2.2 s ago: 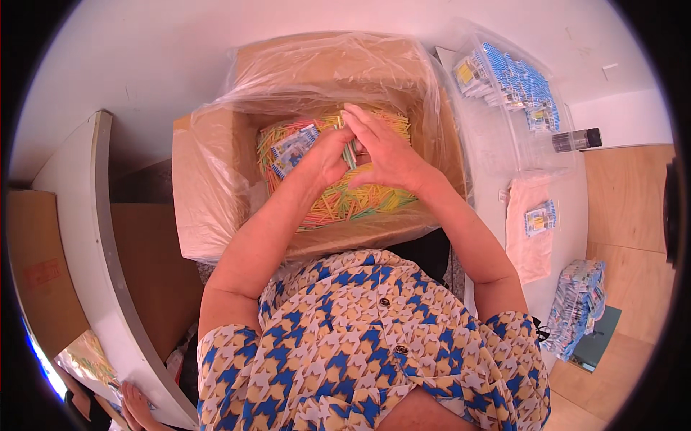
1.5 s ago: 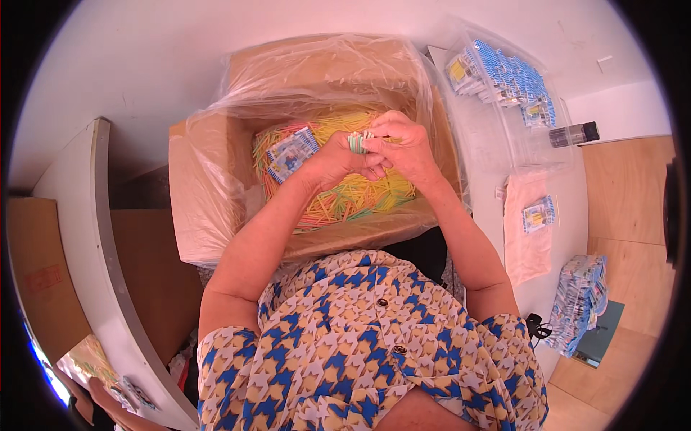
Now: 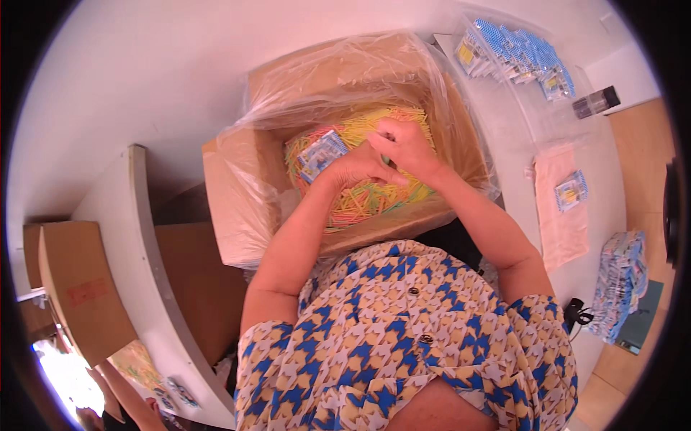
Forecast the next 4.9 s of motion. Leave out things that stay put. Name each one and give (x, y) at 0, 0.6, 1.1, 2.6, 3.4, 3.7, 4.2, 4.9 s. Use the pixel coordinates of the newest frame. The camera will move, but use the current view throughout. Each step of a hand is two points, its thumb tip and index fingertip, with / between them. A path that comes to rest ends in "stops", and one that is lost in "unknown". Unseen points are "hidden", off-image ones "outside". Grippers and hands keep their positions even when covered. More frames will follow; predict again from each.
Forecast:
bundle of green and yellow sticks: (384, 157) hidden hidden (423, 133) hidden hidden hidden hidden
blue and white plastic packet: (322, 154) (317, 161) (308, 161) (392, 141) (395, 138) (600, 165) (564, 187) (564, 187)
blue and white plastic packet: hidden hidden hidden hidden hidden hidden (325, 150) (341, 147)
left hand: (400, 176)/(401, 161) (312, 170)/(304, 138) (293, 154)/(290, 148) (382, 145)/(384, 141) (377, 136)/(383, 137) (326, 147)/(319, 139) (314, 161)/(305, 139) (338, 151)/(341, 139)
right hand: (372, 137)/(385, 142) (386, 190)/(390, 188) (379, 189)/(383, 187) (411, 107)/(427, 120) (408, 144)/(408, 122) (601, 167)/(613, 161) (600, 180)/(610, 179) (378, 143)/(382, 127)

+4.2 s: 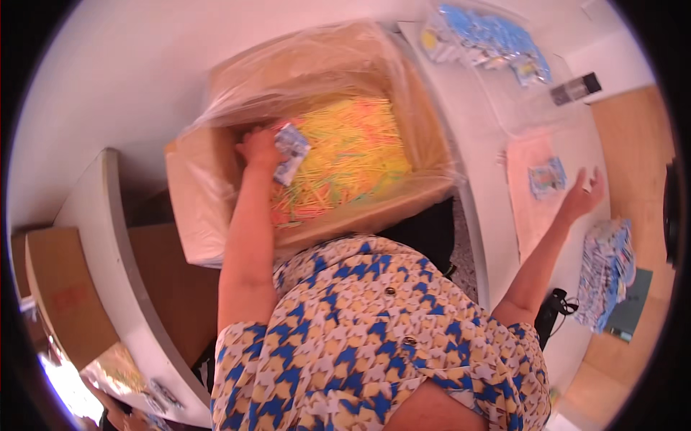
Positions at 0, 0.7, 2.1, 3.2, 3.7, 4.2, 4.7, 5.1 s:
blue and white plastic packet: (290, 145) (305, 141) (319, 111) (315, 100) (314, 98) (313, 98) (302, 101) (305, 100)
bundle of yellow sticks: hidden hidden hidden hidden hidden (337, 214) (349, 121) (348, 105)
left hand: (278, 158)/(269, 135) (301, 145)/(304, 133) (307, 114)/(306, 113) (303, 104)/(296, 102) (302, 103)/(297, 105) (302, 101)/(293, 104) (290, 99)/(290, 99) (290, 98)/(290, 99)
right hand: (582, 168)/(594, 167) (343, 135)/(347, 118) (347, 197)/(347, 194) (371, 214)/(370, 208) (340, 203)/(340, 198) (349, 216)/(346, 212) (337, 125)/(337, 135) (332, 104)/(336, 111)

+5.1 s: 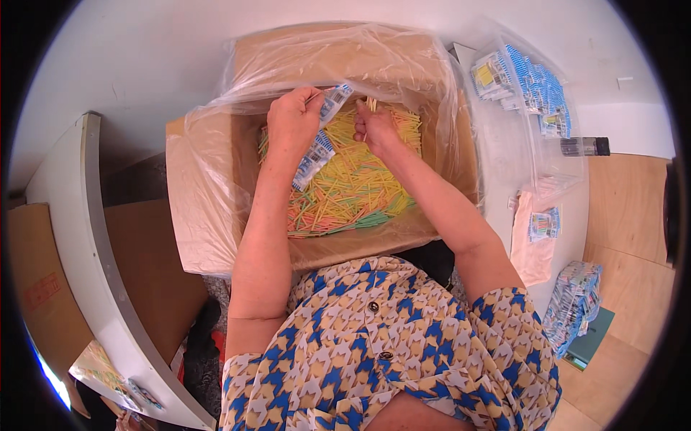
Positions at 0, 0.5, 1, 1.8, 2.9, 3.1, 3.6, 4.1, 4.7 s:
blue and white plastic packet: (334, 102) (335, 101) (332, 102) (356, 115) (370, 119) (378, 123) (380, 124) (381, 118) (380, 118)
bundle of yellow sticks: (370, 110) (371, 103) (365, 104) (428, 114) (418, 108) (412, 109) (405, 109) (413, 106) (405, 104)
left hand: (320, 97)/(319, 97) (320, 97)/(319, 97) (317, 98)/(316, 97) (354, 115)/(363, 114) (360, 130)/(364, 120) (366, 132)/(370, 122) (367, 135)/(371, 128) (367, 132)/(371, 124) (367, 127)/(371, 121)
right hand: (355, 105)/(357, 113) (352, 104)/(359, 114) (344, 101)/(353, 111) (430, 83)/(429, 104) (402, 81)/(411, 99) (394, 84)/(408, 106) (383, 96)/(394, 108) (390, 95)/(401, 105) (378, 99)/(392, 106)

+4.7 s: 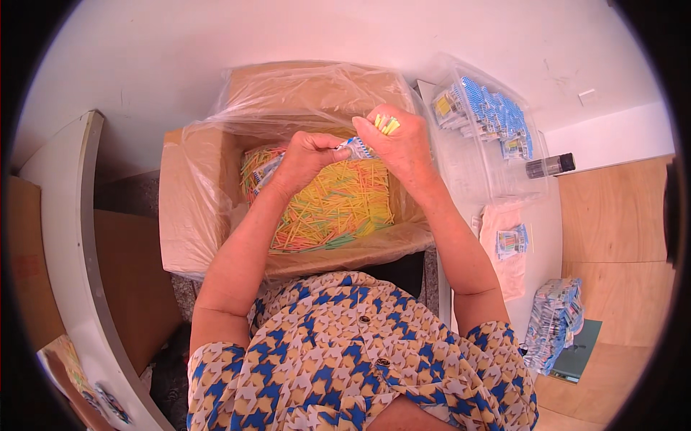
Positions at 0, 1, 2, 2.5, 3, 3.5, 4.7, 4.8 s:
blue and white plastic packet: (357, 149) (528, 196) (511, 238) stops
blue and white plastic packet: hidden hidden (277, 174) (306, 170) (311, 127) (318, 127) stops
left hand: (347, 154)/(351, 149) (291, 168)/(289, 157) (256, 159)/(259, 155) (302, 158)/(308, 159) (302, 125)/(297, 126) (308, 124)/(305, 126) stops
right hand: (360, 124)/(371, 131) (535, 196)/(543, 184) (464, 187)/(468, 178) (319, 158)/(325, 153) (333, 174)/(334, 168) (339, 162)/(338, 159) (331, 140)/(330, 146) (328, 151)/(328, 159)

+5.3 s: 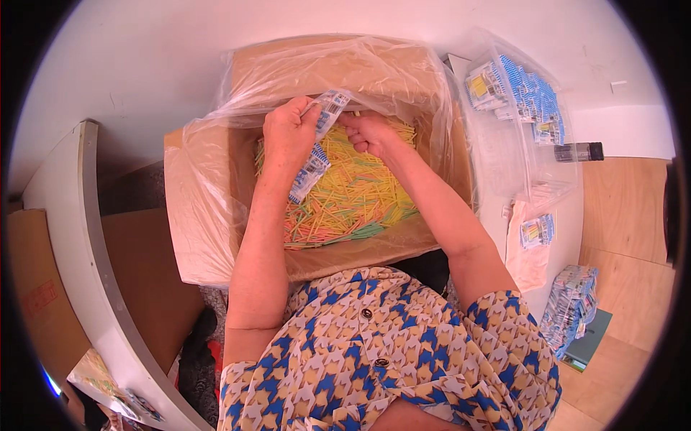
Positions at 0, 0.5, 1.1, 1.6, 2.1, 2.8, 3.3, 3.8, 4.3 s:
blue and white plastic packet: (329, 111) (350, 141) (333, 126) (334, 124) (333, 125) (354, 138) (367, 138) (369, 126) (372, 132)
bundle of yellow sticks: (357, 116) (402, 149) (364, 171) (379, 167) (395, 154) (426, 131) (404, 117) (392, 109) hidden
left hand: (318, 111)/(316, 112) (345, 129)/(352, 128) (332, 113)/(341, 109) (337, 111)/(344, 108) (332, 116)/(339, 112) (348, 126)/(355, 128) (359, 139)/(365, 132) (359, 133)/(366, 128) (359, 130)/(366, 128)
right hand: (340, 116)/(347, 126) (403, 111)/(402, 132) (356, 179)/(368, 169) (364, 163)/(365, 170) (347, 110)/(351, 122) (424, 102)/(422, 124) (394, 92)/(400, 112) (377, 98)/(378, 108) (383, 122)/(381, 102)

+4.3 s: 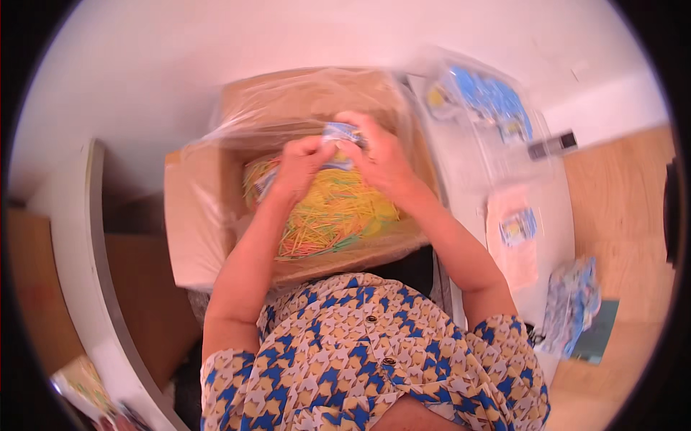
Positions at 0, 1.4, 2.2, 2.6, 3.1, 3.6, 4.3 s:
blue and white plastic packet: (341, 143) (513, 217) stops
blue and white plastic packet: hidden (273, 188) (298, 158) (289, 169) (296, 152) stops
bundle of yellow sticks: hidden hidden hidden hidden (332, 158) (325, 151) (327, 145)
left hand: (331, 148)/(338, 147) (253, 172)/(254, 172) (287, 149)/(281, 149) (271, 164)/(267, 163) (292, 142)/(297, 140) stops
right hand: (351, 135)/(347, 119) (417, 172)/(415, 157) (346, 199)/(342, 186) (357, 187)/(355, 185) (323, 155)/(325, 164) (320, 163)/(327, 165) (311, 148)/(312, 151)

